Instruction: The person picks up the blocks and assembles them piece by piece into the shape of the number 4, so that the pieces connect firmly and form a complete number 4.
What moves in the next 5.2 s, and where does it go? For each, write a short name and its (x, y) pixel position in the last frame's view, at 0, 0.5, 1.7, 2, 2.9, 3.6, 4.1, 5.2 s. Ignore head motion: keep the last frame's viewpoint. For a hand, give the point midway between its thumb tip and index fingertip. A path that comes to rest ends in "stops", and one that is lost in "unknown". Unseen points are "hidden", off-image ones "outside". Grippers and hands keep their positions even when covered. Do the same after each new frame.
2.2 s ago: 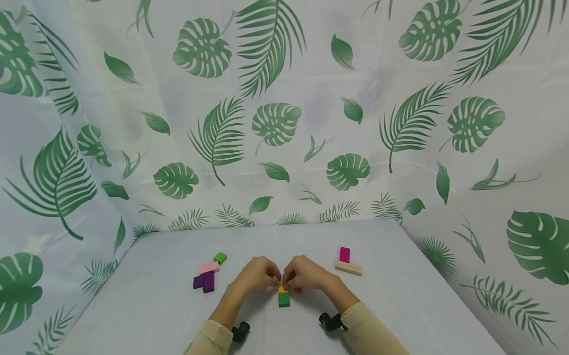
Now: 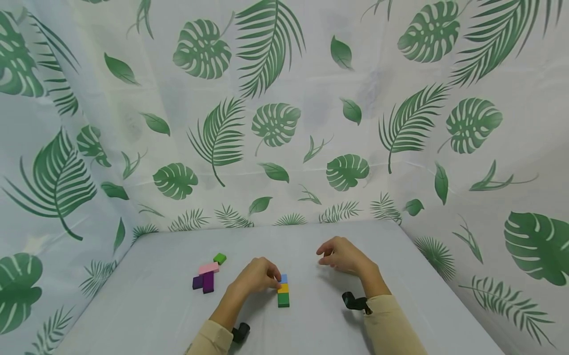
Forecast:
long tan wooden block: (350, 269) (350, 269) (347, 268) (347, 268) (346, 269) (344, 270) (338, 270) (327, 269)
right hand: (327, 259) (335, 258) (350, 264) (354, 265) (356, 267) (354, 268) (347, 269) (337, 267)

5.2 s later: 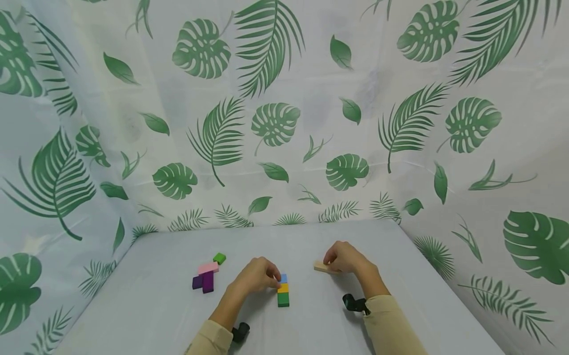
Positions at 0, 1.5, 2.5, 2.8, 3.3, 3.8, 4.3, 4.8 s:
long tan wooden block: (326, 268) (310, 269) (303, 269) (302, 269) (300, 269) (297, 270) stops
right hand: (336, 266) (319, 268) (313, 269) (312, 269) (310, 269) (308, 269) stops

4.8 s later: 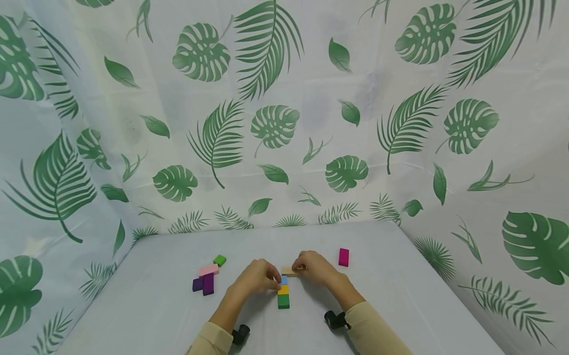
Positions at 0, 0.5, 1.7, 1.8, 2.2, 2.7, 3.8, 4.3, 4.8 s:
left hand: (291, 285) (291, 285) (291, 285) (291, 285) (291, 285) (290, 285) (290, 286) (288, 279) (264, 258)

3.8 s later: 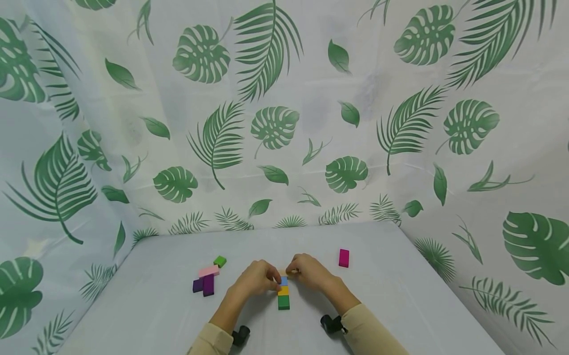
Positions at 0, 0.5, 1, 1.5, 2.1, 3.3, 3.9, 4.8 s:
left hand: (290, 286) (289, 280) (264, 258) (250, 252) (238, 250) (224, 266) (220, 274) (222, 278)

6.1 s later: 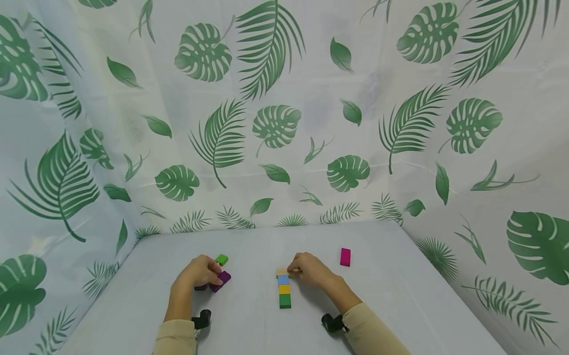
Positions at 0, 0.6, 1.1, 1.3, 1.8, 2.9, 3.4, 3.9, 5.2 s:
long purple block: (220, 281) (228, 279) (232, 277) (233, 277) (234, 277) (241, 276) (243, 276) (245, 275) (252, 273)
left hand: (230, 277) (239, 275) (243, 274) (244, 274) (245, 274) (252, 273) (255, 272) (257, 272) (265, 271)

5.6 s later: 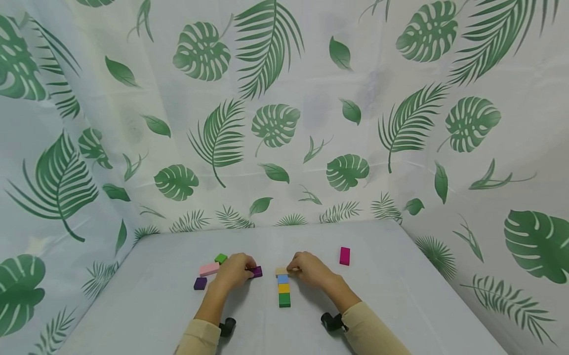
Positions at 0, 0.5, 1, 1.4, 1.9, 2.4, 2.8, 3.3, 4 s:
long purple block: (252, 272) (254, 273) (257, 274) (260, 273) (264, 274) stops
left hand: (264, 270) (266, 270) (269, 271) (272, 271) (276, 271) stops

